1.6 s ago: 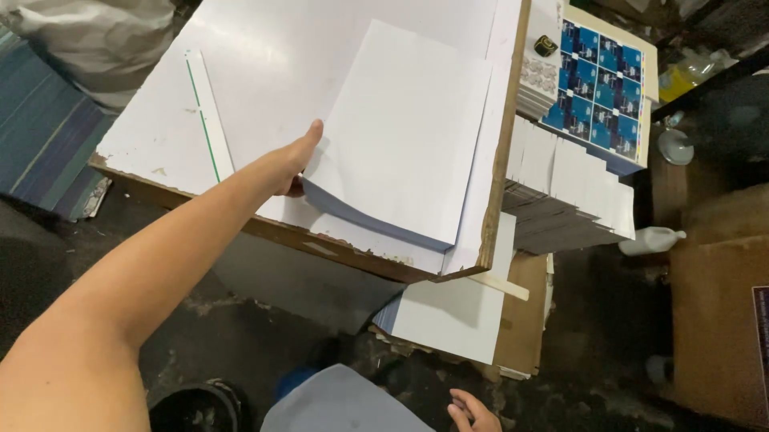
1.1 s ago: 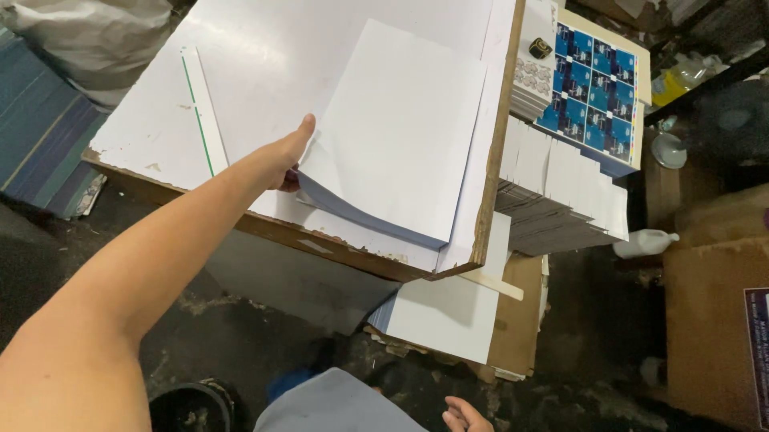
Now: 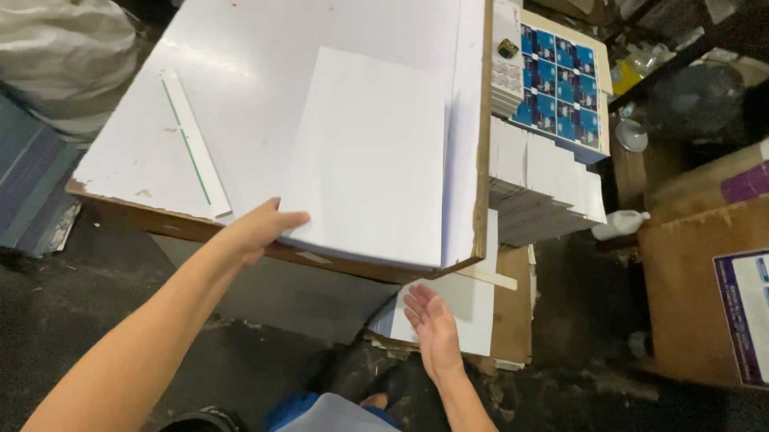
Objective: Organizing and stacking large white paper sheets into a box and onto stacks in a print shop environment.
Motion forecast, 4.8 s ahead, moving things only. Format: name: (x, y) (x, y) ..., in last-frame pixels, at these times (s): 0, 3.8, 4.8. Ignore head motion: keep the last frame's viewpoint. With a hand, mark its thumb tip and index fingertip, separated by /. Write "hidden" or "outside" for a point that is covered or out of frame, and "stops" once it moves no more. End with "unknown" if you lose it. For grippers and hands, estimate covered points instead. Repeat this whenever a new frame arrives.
ream of large white paper sheets: (370, 156) (390, 413) (486, 286)
left hand: (305, 217)/(280, 204) outside (463, 344)/(441, 341)
right hand: (429, 303)/(416, 290) (478, 410)/(479, 383) (516, 221)/(508, 215)

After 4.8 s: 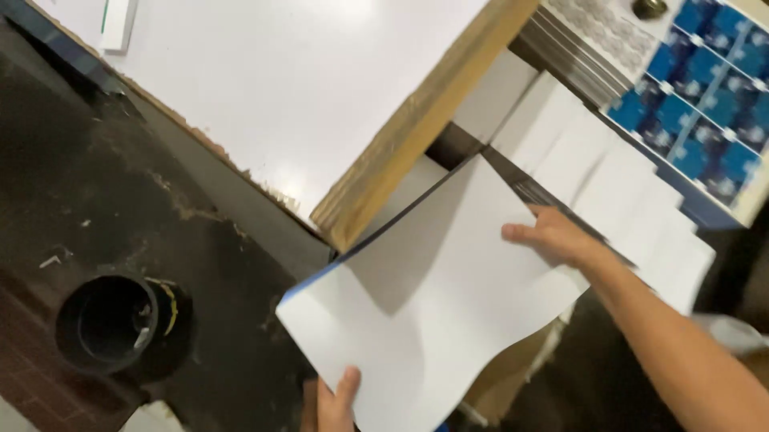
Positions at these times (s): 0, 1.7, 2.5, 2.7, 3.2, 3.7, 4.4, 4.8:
ream of large white paper sheets: (427, 300) (420, 255) (422, 252) (432, 252) (438, 249) (449, 270) (422, 251) (415, 245)
flat pale wooden stick: (472, 300) (472, 300) (472, 300) (472, 300) (472, 300) (472, 300) (465, 292) (525, 345)
left hand: (357, 358)/(352, 342) (375, 343)/(375, 340) (373, 335)/(379, 334) (370, 332)/(376, 333) (392, 327)/(396, 325) (390, 343)/(392, 345) (381, 323)/(382, 326) (367, 314)/(366, 318)
right hand: (503, 227)/(508, 215) (458, 181)/(465, 171) (525, 247)/(513, 256) (499, 242)/(483, 244) (495, 325)/(491, 321) (447, 342)/(456, 339) (471, 300)/(468, 297) (545, 369)/(539, 364)

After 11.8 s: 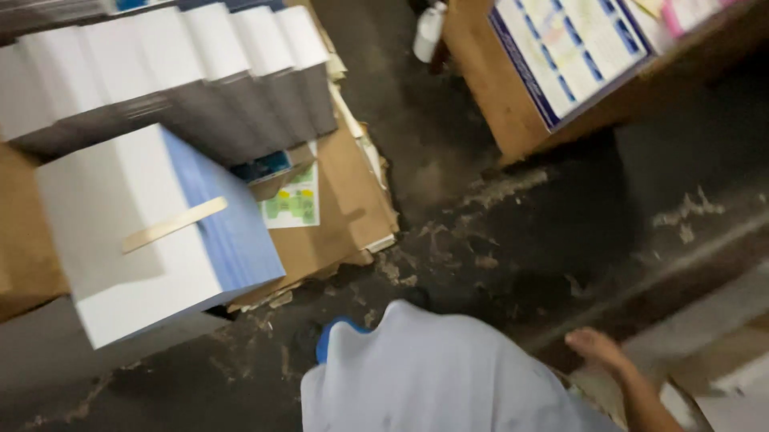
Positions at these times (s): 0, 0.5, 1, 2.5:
right hand: (558, 333)/(565, 330) (524, 298)/(523, 295) (544, 153)/(543, 154) outside

